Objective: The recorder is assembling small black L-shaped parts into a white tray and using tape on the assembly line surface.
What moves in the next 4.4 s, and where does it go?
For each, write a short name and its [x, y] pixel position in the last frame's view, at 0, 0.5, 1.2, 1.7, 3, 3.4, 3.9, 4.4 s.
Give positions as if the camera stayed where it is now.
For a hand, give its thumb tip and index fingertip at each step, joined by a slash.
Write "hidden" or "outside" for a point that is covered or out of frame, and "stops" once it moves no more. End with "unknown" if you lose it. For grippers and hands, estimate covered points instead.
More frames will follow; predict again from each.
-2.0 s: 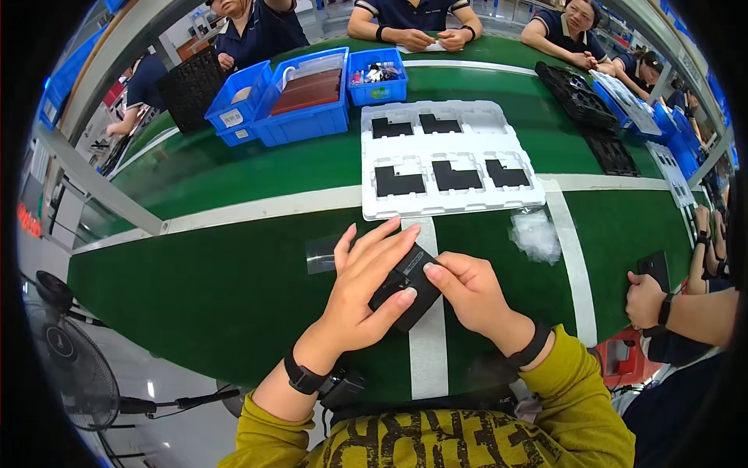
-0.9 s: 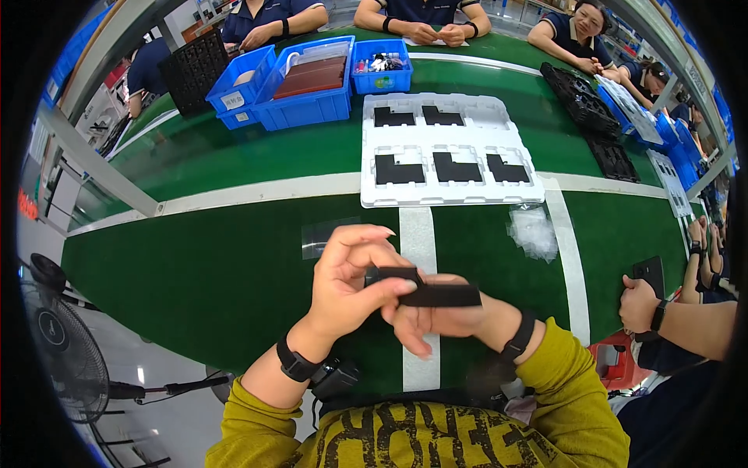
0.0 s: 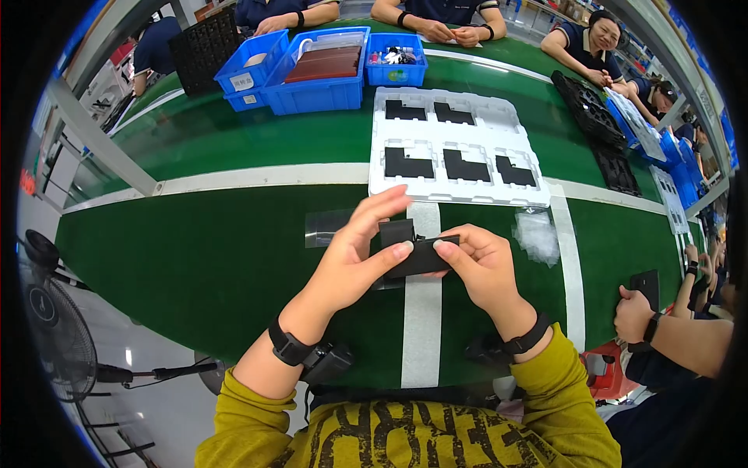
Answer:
black L-shaped part: [418, 255] [451, 188] [497, 121] stops
left hand: [407, 248]/[413, 203] [401, 286]/[363, 184] [401, 297]/[404, 247] [402, 293]/[405, 254] [272, 178]/[280, 178] [266, 188]/[256, 213] [301, 189]/[291, 211] [310, 206]/[305, 212]
right hand: [442, 245]/[434, 242] [472, 191]/[470, 191] [513, 119]/[519, 122] [532, 160]/[538, 159] [553, 191]/[542, 210] [534, 204]/[533, 235] [476, 214]/[480, 243] [466, 227]/[475, 253]

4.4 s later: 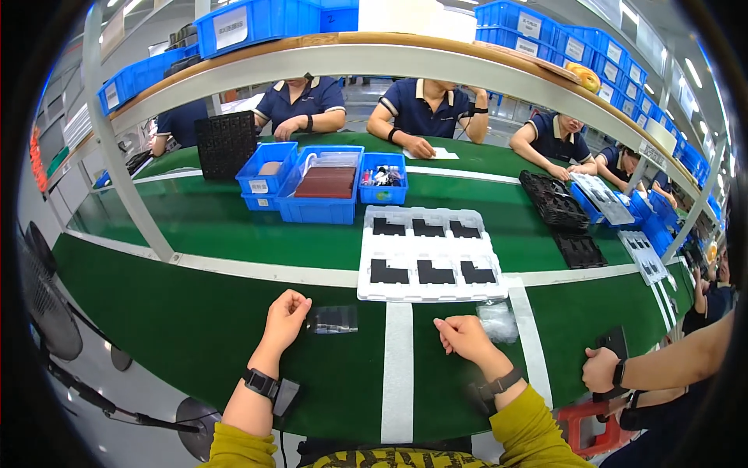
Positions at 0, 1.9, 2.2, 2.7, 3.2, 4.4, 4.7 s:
left hand: [309, 302]/[304, 306] [271, 310]/[270, 311] [262, 345]/[271, 340] [292, 456]/[300, 455] outside outside outside
right hand: [436, 322]/[445, 342] [473, 308]/[472, 309] [469, 311]/[457, 315] [410, 465]/[423, 449] outside outside outside

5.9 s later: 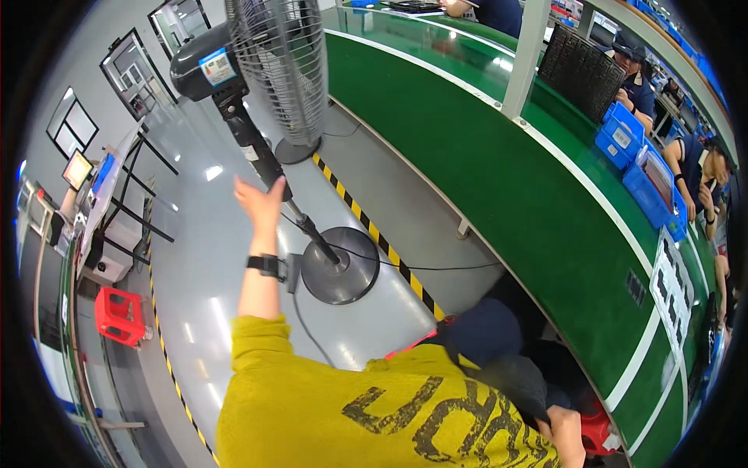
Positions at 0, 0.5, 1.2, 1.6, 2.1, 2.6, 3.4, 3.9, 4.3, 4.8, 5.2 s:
black pedestal fan: [263, 76] [236, 81] [235, 68] [249, 54] [247, 44] [259, 37] [279, 43] stops
left hand: [282, 180]/[243, 176] [256, 157]/[247, 151] [266, 151]/[255, 147] [266, 142]/[246, 141] [262, 139]/[249, 139] [273, 152]/[248, 149] [511, 378]/[550, 365] [470, 348]/[498, 344] [489, 356]/[522, 357] [634, 237]/[635, 245] [625, 232]/[623, 235]
right hand: [537, 426]/[551, 424] [572, 397]/[581, 394] [553, 405]/[555, 402] [557, 400]/[563, 399] [554, 396]/[555, 391] [539, 394]/[544, 392] [541, 411]/[549, 410] [517, 387]/[529, 385] [535, 398]/[549, 392] [674, 309]/[668, 315] [647, 323]/[641, 331]

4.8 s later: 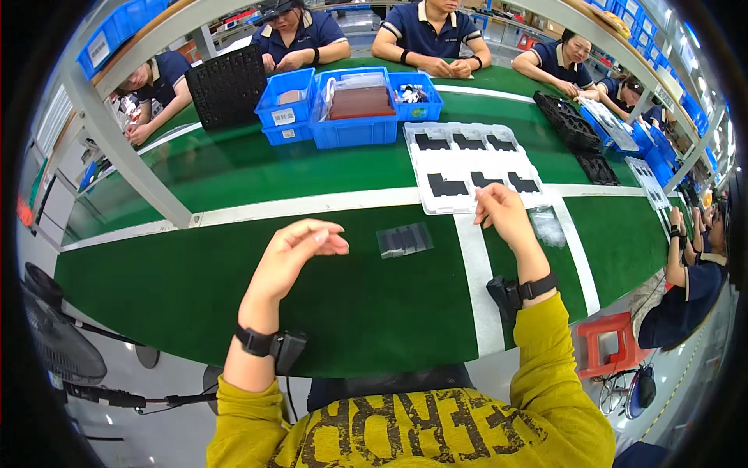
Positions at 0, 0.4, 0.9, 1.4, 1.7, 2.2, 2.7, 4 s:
white plastic tray: [475, 164] [475, 164] [475, 164] [475, 164] [475, 164] [475, 164] [477, 167] [491, 150]
clear sheet with black tape strips: [404, 240] [404, 240] [393, 268] [384, 287] [368, 295] [298, 282] hidden [275, 289]
left hand: [325, 234]/[340, 230] [344, 204]/[348, 205] [378, 315]/[394, 283] [376, 316]/[387, 277] [357, 310]/[370, 286] [294, 295]/[294, 262] [315, 265]/[324, 261] [401, 262]/[407, 260]
right hand: [476, 194]/[476, 205] [463, 230]/[465, 242] [500, 185]/[495, 190] [538, 223]/[535, 226] [550, 158]/[547, 161] outside [482, 221]/[489, 205] [507, 178]/[508, 170]

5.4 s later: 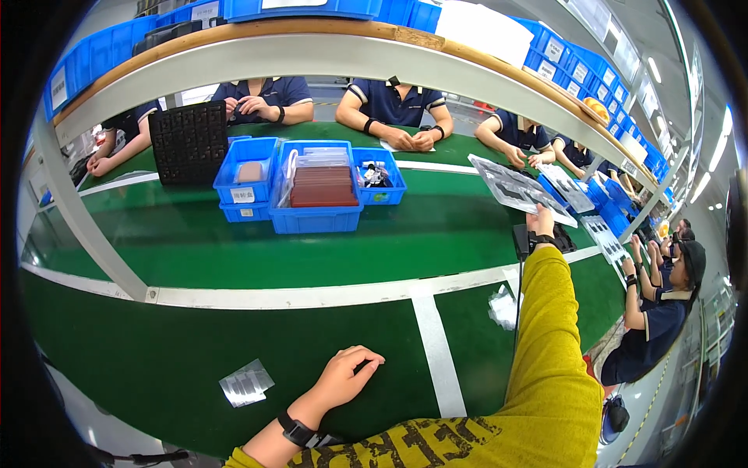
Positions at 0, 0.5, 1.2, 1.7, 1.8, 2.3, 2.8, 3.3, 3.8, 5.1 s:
white plastic tray: [519, 190] [518, 182] [544, 156] stops
clear sheet with black tape strips: [247, 384] [247, 384] [247, 384] [247, 384] [247, 384] [247, 384] [247, 384] [247, 384] [250, 381] [337, 365]
left hand: [376, 364]/[380, 361] [365, 362]/[370, 361] [362, 356]/[368, 356] [312, 337]/[319, 336] [285, 335]/[293, 334] [272, 339]/[265, 322] [190, 346]/[188, 331] [336, 427]/[341, 398] [248, 382]/[229, 364] [334, 359]/[333, 339]
right hand: [536, 203]/[537, 201] [530, 196]/[531, 194] [529, 202]/[516, 213] [558, 239]/[551, 238] [555, 242]/[548, 240] [634, 321]/[635, 328] [572, 333]/[574, 335] [441, 296]/[438, 293] [437, 297]/[436, 294] [351, 352]/[351, 332]

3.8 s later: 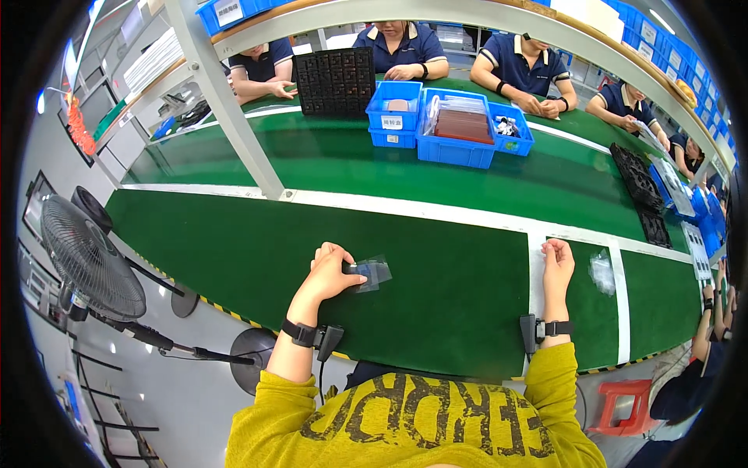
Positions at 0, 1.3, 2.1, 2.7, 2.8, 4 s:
clear sheet with black tape strips: [368, 275] [455, 269] [456, 268] [455, 269] [455, 270] [454, 275]
left hand: [362, 282]/[349, 263] [450, 272]/[454, 255] [446, 269]/[449, 259] stops
right hand: [548, 246]/[548, 243] [465, 271]/[470, 254] [467, 268]/[471, 256] stops

